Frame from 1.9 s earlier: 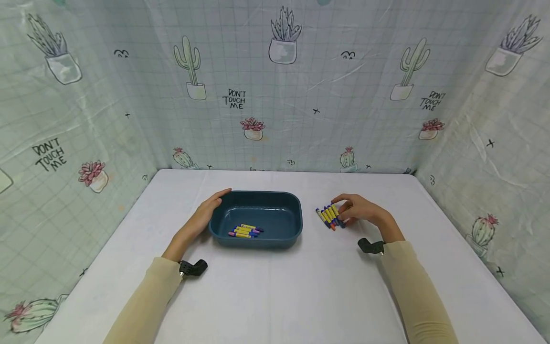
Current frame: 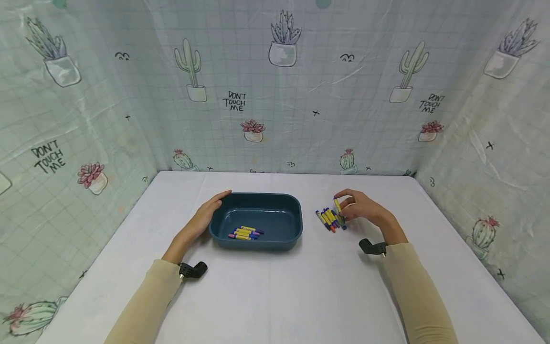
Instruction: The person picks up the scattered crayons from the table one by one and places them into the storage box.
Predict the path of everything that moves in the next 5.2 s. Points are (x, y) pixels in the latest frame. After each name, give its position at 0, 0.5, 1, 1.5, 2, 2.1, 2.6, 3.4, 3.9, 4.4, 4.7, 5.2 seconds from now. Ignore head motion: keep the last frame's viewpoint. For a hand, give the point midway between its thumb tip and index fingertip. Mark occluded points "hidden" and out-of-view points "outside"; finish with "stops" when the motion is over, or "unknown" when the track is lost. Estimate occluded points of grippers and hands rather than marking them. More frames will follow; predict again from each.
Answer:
dark crayon with yellow wrapper: (338, 206) (337, 205) (334, 203) (331, 201) (329, 199) (328, 199) (324, 195) (295, 187) (271, 195) (257, 205) (252, 211) (248, 217)
right hand: (336, 206) (335, 205) (333, 204) (330, 202) (327, 200) (326, 199) (322, 196) (292, 189) (269, 197) (255, 206) (250, 212) (245, 217)

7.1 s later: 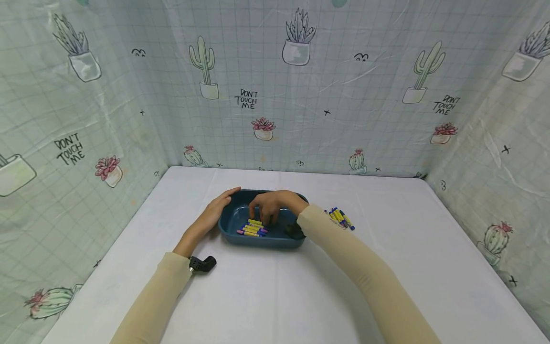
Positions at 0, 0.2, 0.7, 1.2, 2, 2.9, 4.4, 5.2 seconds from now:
right hand: (255, 223) (256, 223) (256, 223) (254, 222) (259, 211) (305, 195) (344, 212) (344, 216)

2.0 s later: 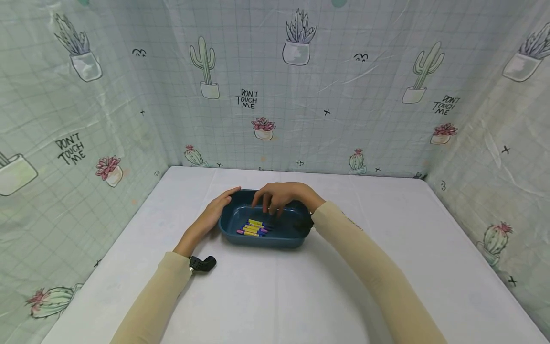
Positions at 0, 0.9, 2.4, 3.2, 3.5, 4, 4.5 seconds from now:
right hand: (259, 210) (305, 195) (344, 212) (344, 216) stops

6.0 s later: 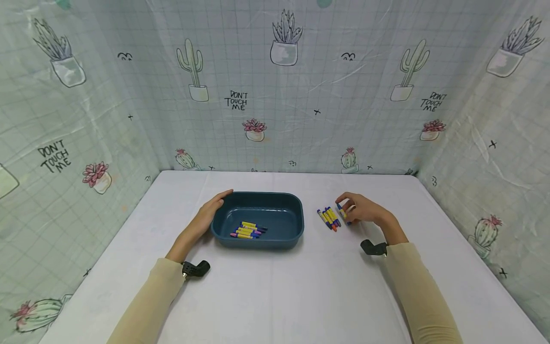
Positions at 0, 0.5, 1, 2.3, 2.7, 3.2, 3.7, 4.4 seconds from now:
blue crayon with yellow wrapper: (343, 214) (343, 212) (341, 211) (334, 205) (327, 201) (316, 195) (294, 191) (272, 200)
right hand: (338, 211) (339, 209) (336, 208) (329, 202) (323, 198) (309, 191) (288, 189) (266, 201)

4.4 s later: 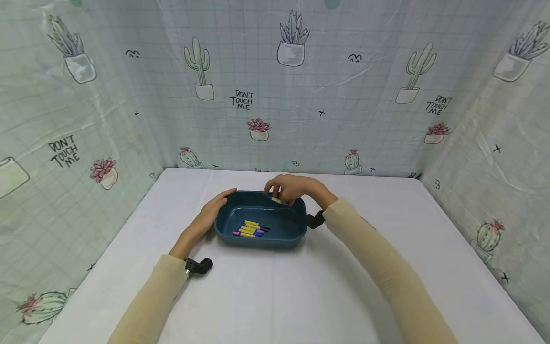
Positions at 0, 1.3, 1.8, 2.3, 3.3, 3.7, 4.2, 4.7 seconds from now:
blue crayon with yellow wrapper: (276, 200) (260, 220) stops
right hand: (270, 200) (253, 219) (251, 221) (251, 220) (258, 214) (267, 211) (289, 204) (314, 200)

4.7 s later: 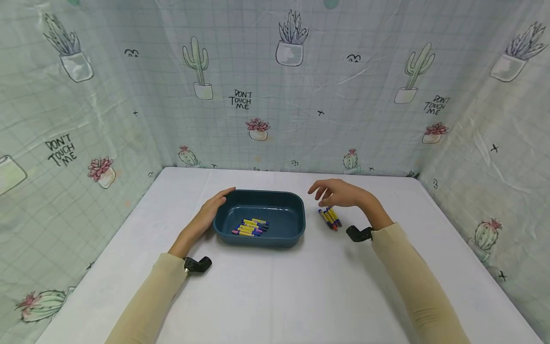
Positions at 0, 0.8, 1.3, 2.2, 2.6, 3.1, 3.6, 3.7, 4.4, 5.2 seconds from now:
right hand: (312, 200) (334, 210) (333, 213) (332, 214) (333, 214) (334, 214) (335, 213) (335, 212) (336, 209) (335, 206)

